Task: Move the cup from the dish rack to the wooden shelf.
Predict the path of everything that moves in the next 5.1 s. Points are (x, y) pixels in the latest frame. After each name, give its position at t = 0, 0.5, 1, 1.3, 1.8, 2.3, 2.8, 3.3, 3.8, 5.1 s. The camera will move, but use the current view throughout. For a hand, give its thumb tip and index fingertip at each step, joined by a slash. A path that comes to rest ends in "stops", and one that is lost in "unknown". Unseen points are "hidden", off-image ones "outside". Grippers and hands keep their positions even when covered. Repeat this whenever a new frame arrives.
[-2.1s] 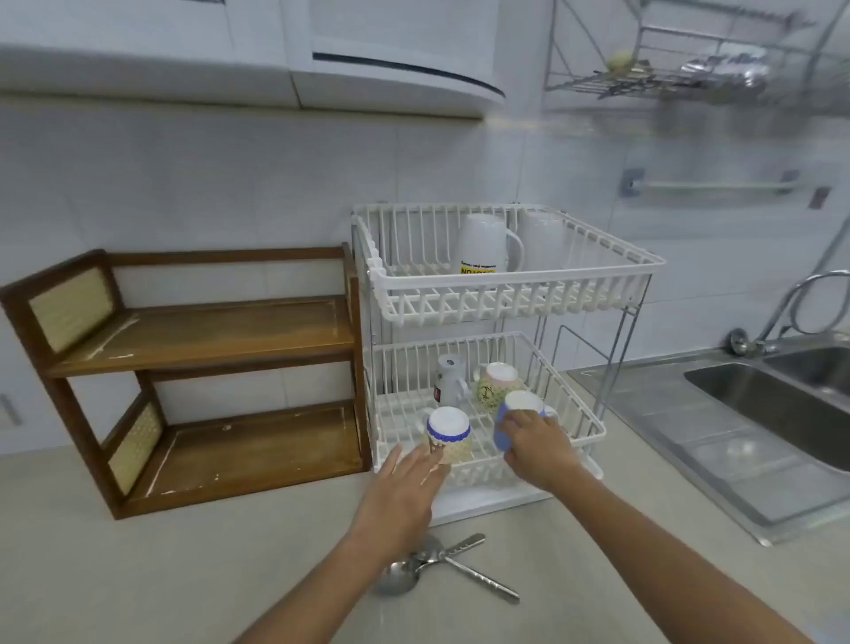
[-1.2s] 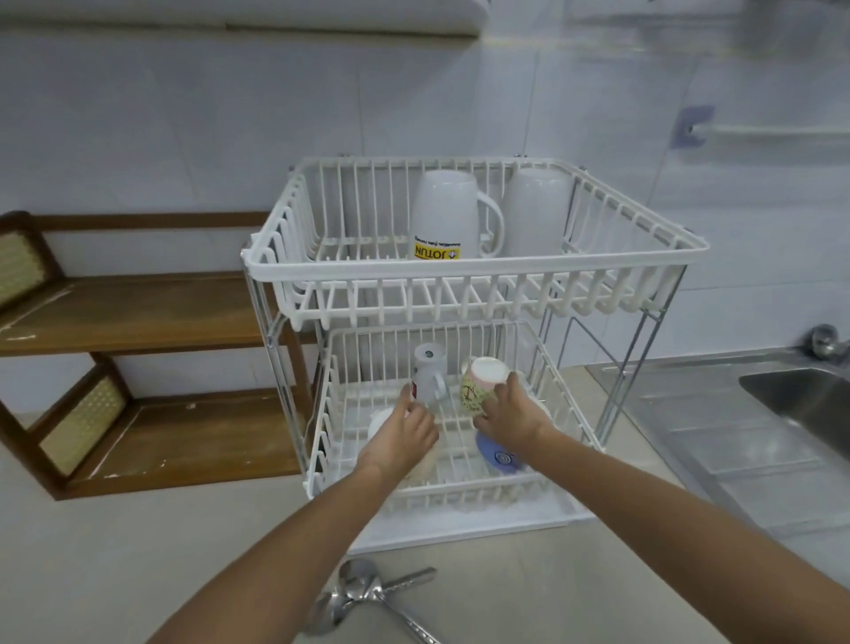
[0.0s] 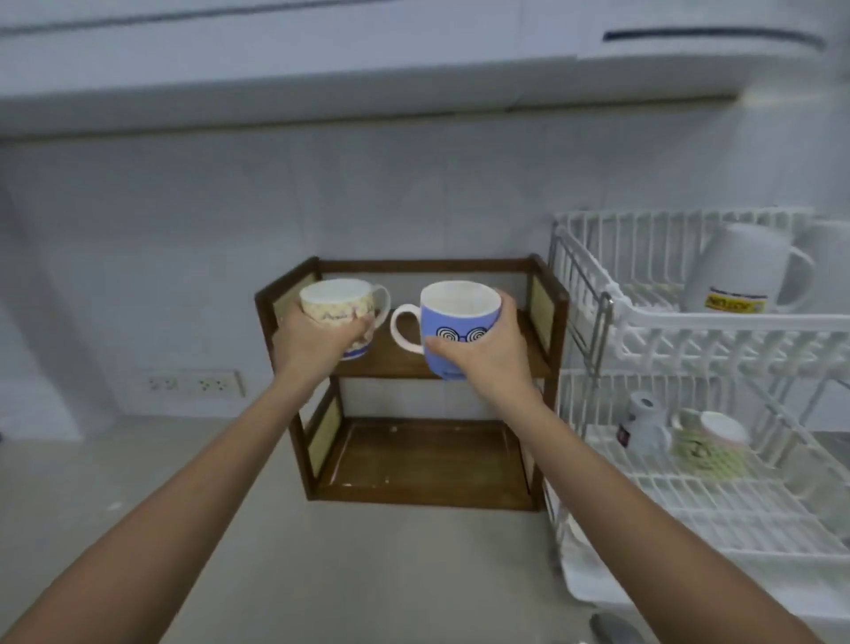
blue cartoon face mug: (458, 327) (432, 311) stops
white Jotun mug: (740, 272) (740, 272) (740, 272) (740, 272) (753, 283) (726, 272) (542, 183) (347, 450) (359, 443) (356, 442)
white Jotun mug: (826, 267) (826, 267) (826, 267) (830, 273) (835, 281) (833, 269) outside (443, 434) (425, 438) (421, 435)
left hand: (371, 312)/(325, 306) (371, 312)/(329, 314) (365, 301)/(321, 277) (527, 234)/(541, 216) (735, 264)/(775, 281) (706, 242)/(764, 251) (594, 208)/(512, 150) (377, 465)/(322, 425) (381, 461)/(339, 425) (650, 522)/(672, 513)
right hand: (424, 338)/(474, 294) (400, 316)/(446, 289) (412, 268)/(450, 227) (644, 207)/(633, 213) outside/(790, 242) outside/(842, 216) outside/(803, 132) (412, 456)/(456, 401) (397, 451)/(444, 423) (680, 485)/(666, 469)

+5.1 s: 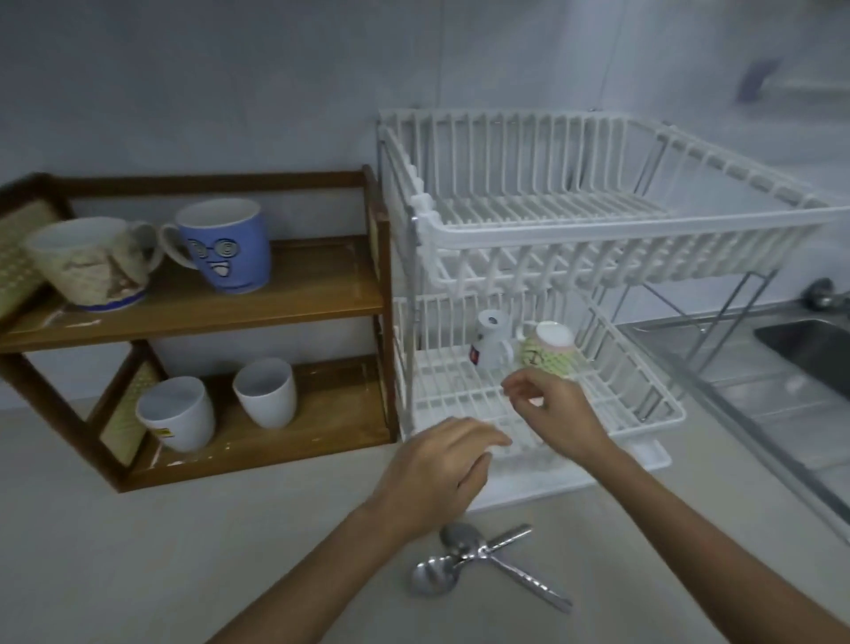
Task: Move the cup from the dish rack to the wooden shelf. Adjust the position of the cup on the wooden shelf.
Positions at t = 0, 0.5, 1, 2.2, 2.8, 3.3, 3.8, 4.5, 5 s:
small white mug with red and blue logo: (491, 340) (490, 345) (489, 350) (246, 462) (264, 418) (312, 390) (349, 385) (331, 385) (331, 385)
green patterned anchor mug: (549, 349) (549, 349) (544, 354) (304, 395) (316, 238) (303, 242) stops

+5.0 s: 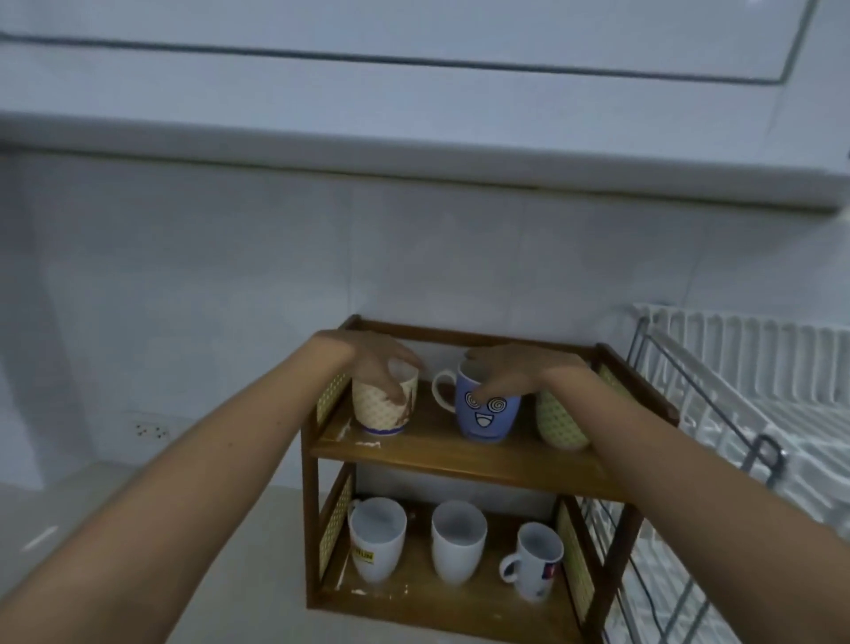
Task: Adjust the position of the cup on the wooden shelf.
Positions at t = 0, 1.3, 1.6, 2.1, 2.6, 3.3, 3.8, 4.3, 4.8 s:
left hand: (408, 397)/(420, 360) (421, 384)/(412, 337) (502, 400)/(479, 355) (502, 402)/(483, 354) (498, 399)/(489, 342) (380, 554)/(396, 495) (391, 548)/(397, 485) (393, 548)/(396, 485) (464, 552)/(445, 487)
right hand: (468, 399)/(466, 363) (481, 385)/(478, 338) (535, 393)/(571, 381) (552, 414)/(533, 383) (543, 397)/(536, 364) (431, 544)/(456, 495) (447, 551)/(438, 498) (434, 550)/(433, 492) (541, 577)/(517, 525)

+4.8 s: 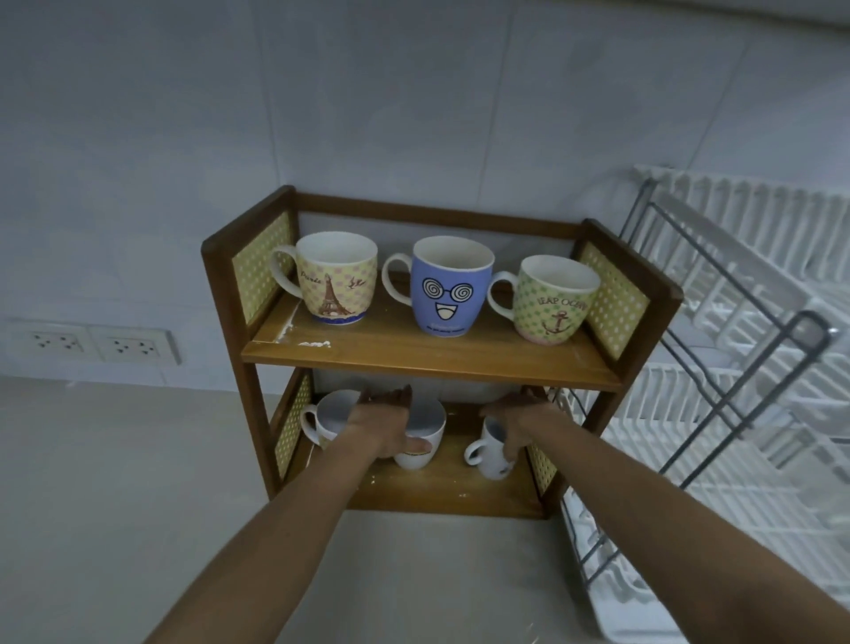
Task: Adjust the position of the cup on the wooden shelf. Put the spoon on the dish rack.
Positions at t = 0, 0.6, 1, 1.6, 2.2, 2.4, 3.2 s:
small white mug with red and blue logo: (497, 449) (479, 440) stops
oval metal spoon: hidden outside outside (615, 642) (609, 576) (609, 495) (576, 473)
round metal soup spoon: hidden outside outside outside outside outside (626, 500)
left hand: (431, 443)/(410, 382) (430, 441)/(414, 382) outside outside outside outside (647, 501)/(654, 504)
right hand: (507, 459)/(484, 413) (476, 453)/(473, 392) outside outside outside (751, 588)/(759, 587) (669, 496)/(671, 496)

